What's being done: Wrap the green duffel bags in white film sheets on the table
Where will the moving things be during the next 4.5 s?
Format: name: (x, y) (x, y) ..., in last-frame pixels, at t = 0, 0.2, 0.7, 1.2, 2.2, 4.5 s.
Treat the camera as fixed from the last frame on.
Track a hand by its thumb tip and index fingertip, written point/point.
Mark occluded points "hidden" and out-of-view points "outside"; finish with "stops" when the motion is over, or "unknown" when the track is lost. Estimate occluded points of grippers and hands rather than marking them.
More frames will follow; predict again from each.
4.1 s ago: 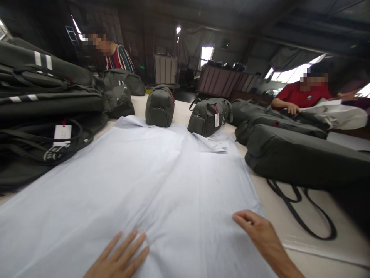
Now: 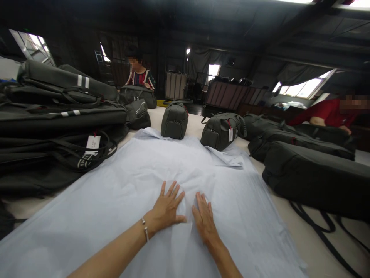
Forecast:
white film sheet: (150, 208) (151, 209) (150, 209) (149, 207) (159, 212) (141, 223)
left hand: (187, 220)/(186, 193) (193, 223)/(188, 193) (197, 212)/(194, 193) (196, 233)/(196, 204) (167, 187)/(169, 174) (194, 230)/(192, 203)
right hand: (194, 207)/(197, 194) (195, 207)/(199, 196) (192, 214)/(204, 204) (191, 221)/(204, 211) (189, 198)/(194, 186) unknown

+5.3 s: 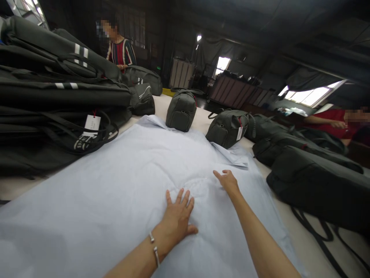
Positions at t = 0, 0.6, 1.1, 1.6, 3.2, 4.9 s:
white film sheet: (142, 201) (147, 207) outside hidden hidden outside
left hand: (198, 231)/(196, 200) (203, 214)/(198, 188) unknown

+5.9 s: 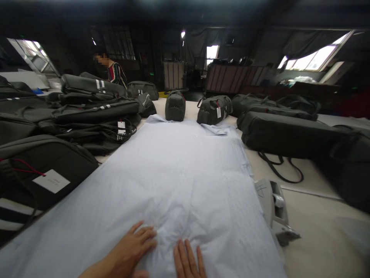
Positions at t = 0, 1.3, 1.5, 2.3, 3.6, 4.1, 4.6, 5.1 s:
white film sheet: (165, 201) (161, 204) (156, 203) (157, 198) (148, 229) stops
left hand: (154, 271)/(165, 239) (183, 242)/(188, 211) (186, 242)/(191, 210) (186, 245)/(192, 212) (183, 256)/(186, 217) (184, 256)/(188, 216) (174, 226)/(174, 202) (163, 188)/(162, 174)
right hand: (179, 262)/(174, 246) (293, 253)/(303, 260) unknown

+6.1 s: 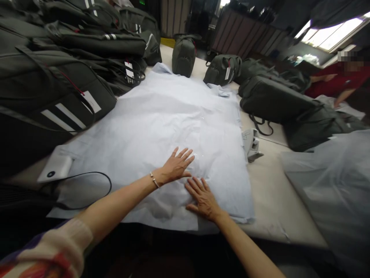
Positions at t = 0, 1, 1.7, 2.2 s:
left hand: (189, 178)/(193, 160) (176, 218)/(188, 182) (179, 211)/(191, 183) (181, 207)/(191, 183)
right hand: (186, 208)/(184, 186) (257, 145)/(258, 149) (230, 201)/(230, 204) (196, 216)/(202, 221)

